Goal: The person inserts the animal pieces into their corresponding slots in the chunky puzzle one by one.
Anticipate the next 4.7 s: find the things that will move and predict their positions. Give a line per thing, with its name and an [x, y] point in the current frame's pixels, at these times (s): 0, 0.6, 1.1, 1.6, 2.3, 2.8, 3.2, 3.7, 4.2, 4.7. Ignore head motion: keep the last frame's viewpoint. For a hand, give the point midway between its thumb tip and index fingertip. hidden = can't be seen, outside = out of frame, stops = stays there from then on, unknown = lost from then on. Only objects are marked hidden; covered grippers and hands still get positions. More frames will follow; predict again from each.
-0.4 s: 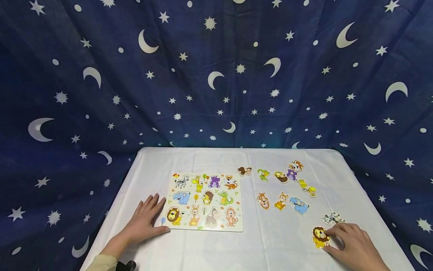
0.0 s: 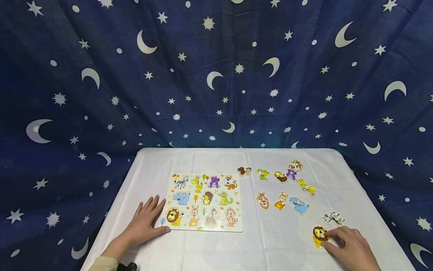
lion puzzle piece: [321, 237] [320, 237] [320, 237] [320, 237] [320, 237] [320, 237] [319, 233] [287, 210] [255, 198] [225, 201]
right hand: [325, 242] [324, 239] [324, 241] [324, 244] [323, 243] [324, 242] [323, 236] [291, 211] [258, 200] [228, 202]

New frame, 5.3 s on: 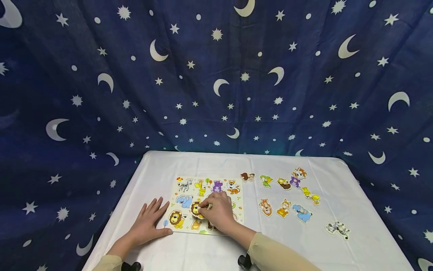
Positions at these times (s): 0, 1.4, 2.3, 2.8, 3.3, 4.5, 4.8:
lion puzzle piece: [198, 210] [177, 219] stops
right hand: [200, 210] [178, 219] [176, 220] [176, 219] [176, 220] [186, 208] [210, 198]

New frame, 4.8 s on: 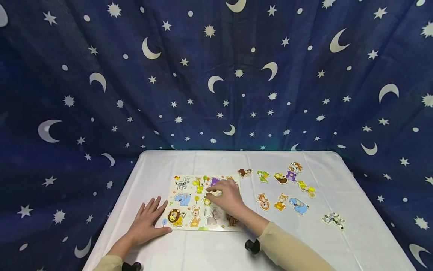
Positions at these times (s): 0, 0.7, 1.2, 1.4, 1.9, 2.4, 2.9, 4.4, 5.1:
right hand: [208, 195] [296, 185] [306, 197] [305, 200] [303, 204] [303, 206] [302, 207] [301, 207] [302, 201]

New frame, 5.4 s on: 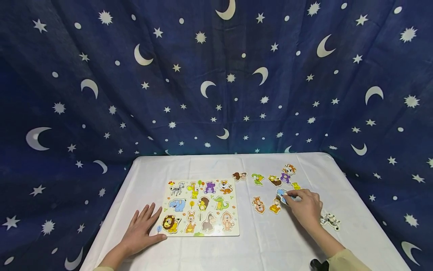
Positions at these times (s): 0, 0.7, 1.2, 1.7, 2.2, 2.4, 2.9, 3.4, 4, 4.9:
blue elephant puzzle piece: [284, 196] [246, 189] [228, 192] [218, 194] [200, 197] [196, 198] [185, 200] [178, 204] stops
right hand: [288, 197] [248, 190] [230, 192] [219, 194] [202, 196] [198, 198] [187, 200] [180, 203] stops

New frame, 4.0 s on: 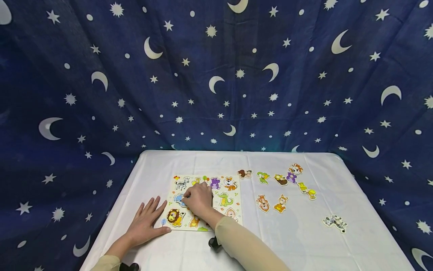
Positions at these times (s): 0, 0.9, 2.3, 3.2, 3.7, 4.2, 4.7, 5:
right hand: [184, 200] [182, 198] [184, 196] [199, 189] [213, 186] [225, 184] [241, 186] [253, 187]

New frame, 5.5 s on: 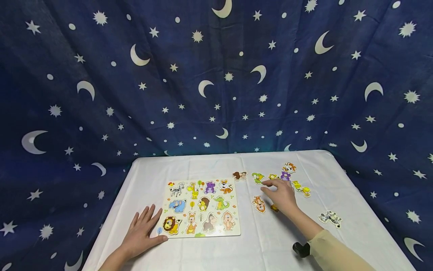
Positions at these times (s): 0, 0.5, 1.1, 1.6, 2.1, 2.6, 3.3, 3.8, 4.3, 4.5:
right hand: [264, 187] [283, 184] [292, 184] [302, 180] [308, 183] [305, 190] stops

